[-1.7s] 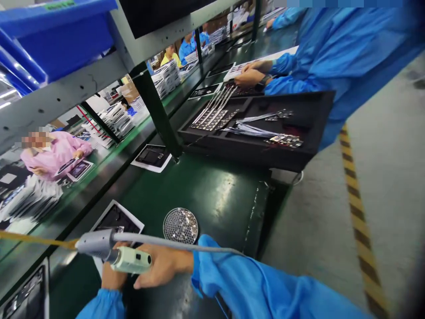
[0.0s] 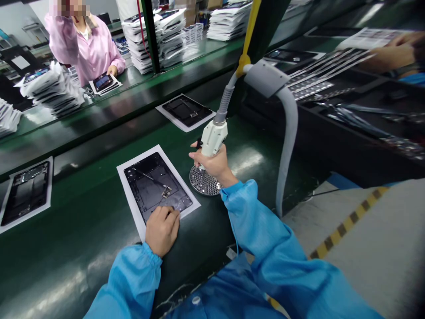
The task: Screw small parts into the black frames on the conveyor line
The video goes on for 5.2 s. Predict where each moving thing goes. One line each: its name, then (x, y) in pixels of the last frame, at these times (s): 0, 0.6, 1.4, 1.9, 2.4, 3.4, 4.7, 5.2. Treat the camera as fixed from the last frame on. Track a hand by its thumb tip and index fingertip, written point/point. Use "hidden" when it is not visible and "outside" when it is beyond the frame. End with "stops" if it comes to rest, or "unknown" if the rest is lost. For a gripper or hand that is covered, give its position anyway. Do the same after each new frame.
pale green electric screwdriver: (212, 142) (209, 143) (213, 141) (223, 139) (217, 138) (217, 140) (217, 140) (199, 158)
black tablet frame on white sheet: (157, 190) (157, 190) (157, 190) (157, 190) (157, 190) (157, 190) (161, 187) (157, 179)
small circuit board with ribbon cable: (167, 191) (167, 191) (168, 193) (170, 188) (166, 187) (162, 189) (173, 213) (171, 200)
left hand: (178, 215)/(179, 213) (164, 199)/(164, 196) (177, 190)/(175, 190) (205, 182)/(203, 182) (171, 186)/(166, 186) (160, 189)/(158, 192) (168, 214)/(167, 218) (171, 206)/(174, 204)
right hand: (189, 153)/(192, 148) (188, 155)/(191, 151) (188, 154)/(192, 149) (195, 154)/(199, 148) (193, 152)/(196, 148) (192, 154)/(196, 150) (190, 156)/(196, 151) (167, 177)/(171, 168)

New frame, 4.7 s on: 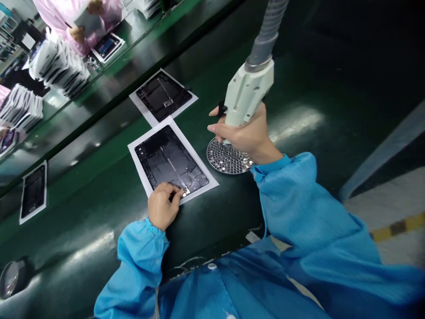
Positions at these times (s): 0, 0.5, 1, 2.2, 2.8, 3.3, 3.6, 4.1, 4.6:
pale green electric screwdriver: (244, 97) (215, 128) (193, 150) (239, 110) (235, 111) (237, 111) (207, 132) (190, 151) (187, 153)
black tablet frame on white sheet: (171, 165) (165, 157) (163, 156) (167, 154) stops
small circuit board with ribbon cable: (185, 191) (183, 178) (185, 177) (185, 177) (185, 177) (185, 177) (185, 177) hidden hidden
left hand: (180, 192)/(180, 195) (183, 184)/(187, 182) (185, 185)/(190, 182) (183, 184)/(183, 177) (183, 184)/(183, 177) (183, 183)/(181, 176) (187, 183)/(184, 176) (189, 185)/(188, 175) (188, 185)/(187, 174)
right hand: (204, 126)/(212, 119) (172, 156)/(178, 145) (165, 172)/(171, 160) (197, 136)/(203, 128) (193, 138)/(200, 129) (195, 137)/(202, 127) (167, 160)/(173, 148) (163, 173)/(165, 163) (160, 176)/(167, 169)

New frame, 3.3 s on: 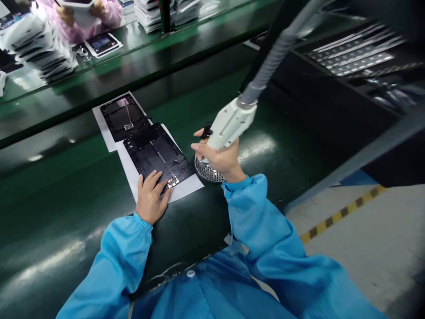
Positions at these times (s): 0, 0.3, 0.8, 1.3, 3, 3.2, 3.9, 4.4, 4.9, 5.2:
pale green electric screwdriver: (229, 127) (206, 139) (186, 155) (184, 157) (147, 174) (149, 172) (159, 162) (242, 112) (228, 113) (227, 114)
black tablet frame on white sheet: (158, 159) (158, 159) (158, 159) (158, 159) (131, 103) (126, 112) stops
black tablet frame on white sheet: (124, 117) (124, 117) (124, 117) (124, 117) (124, 117) (88, 123) (124, 144) (157, 164) (159, 165) (161, 166)
small circuit board with ribbon cable: (128, 127) (128, 127) (128, 127) (128, 127) hidden hidden hidden (159, 173) (165, 174) (166, 173)
left hand: (171, 188)/(169, 180) (174, 188)/(172, 181) (176, 189)/(175, 181) (176, 189)/(175, 179) (125, 102)/(121, 102) (118, 123)/(114, 119) unknown
right hand: (191, 143)/(198, 136) (165, 160)/(171, 151) (156, 174)/(159, 164) (154, 177)/(160, 171) (157, 188)/(154, 185) (158, 189)/(151, 183) (161, 188)/(170, 178) (213, 124)/(216, 124) (199, 126)/(202, 121) (199, 127)/(202, 122)

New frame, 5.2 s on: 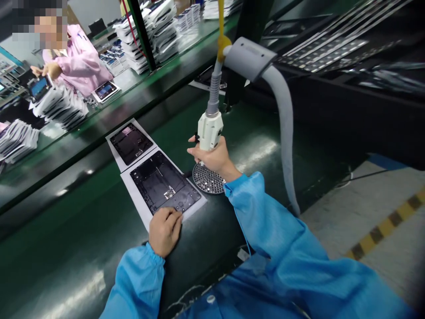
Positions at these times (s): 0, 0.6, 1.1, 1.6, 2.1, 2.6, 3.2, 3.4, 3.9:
pale green electric screwdriver: (210, 133) (207, 134) (202, 136) (203, 137) (215, 131) (217, 129) (216, 128) (216, 129) (221, 138)
small circuit board with ribbon cable: (169, 192) (169, 192) (169, 192) (170, 193) (182, 208) (184, 210) (183, 209) (182, 210) (180, 201)
left hand: (180, 217)/(182, 213) (180, 216)/(182, 212) (176, 214)/(179, 212) (170, 195)/(168, 197) (180, 209)/(180, 211) (184, 213)/(181, 211) (181, 208)/(180, 208) (180, 209)/(178, 210) (180, 209)/(183, 205)
right hand: (188, 149)/(190, 143) (187, 150)/(190, 146) (186, 151)/(188, 146) (186, 153)/(188, 148) (187, 152)/(191, 144) (190, 153)/(190, 145) (189, 155)/(190, 147) (189, 155)/(190, 148) (180, 165)/(189, 158)

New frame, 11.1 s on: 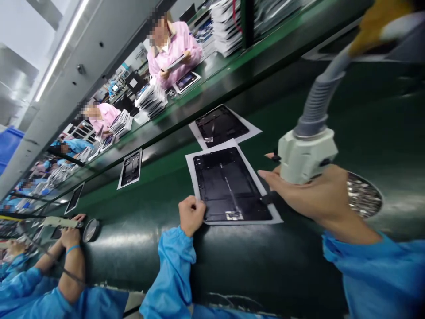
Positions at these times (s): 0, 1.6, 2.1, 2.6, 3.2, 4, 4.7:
pale green electric screwdriver: (304, 158) (250, 164) (356, 127) (362, 111) (346, 118) (333, 120) (325, 123)
black tablet frame on white sheet: (230, 184) (161, 152) stops
black tablet frame on white sheet: (221, 126) (226, 125) (244, 174) (235, 175) stops
small circuit board with ribbon cable: (209, 139) hidden (214, 193) (216, 193) (217, 193) (239, 195) (246, 203)
left hand: (201, 202)/(196, 212) (220, 144)/(217, 146) (241, 208)/(242, 206) (237, 205)/(240, 208) (218, 192)/(217, 193) (239, 194)/(238, 195) (247, 202)/(244, 203)
right hand: (259, 171)/(274, 179) (244, 188)/(246, 169) (293, 152)/(304, 149) (296, 139)/(306, 131) (290, 142)/(301, 137) (285, 145)/(294, 138) (281, 147)/(292, 139)

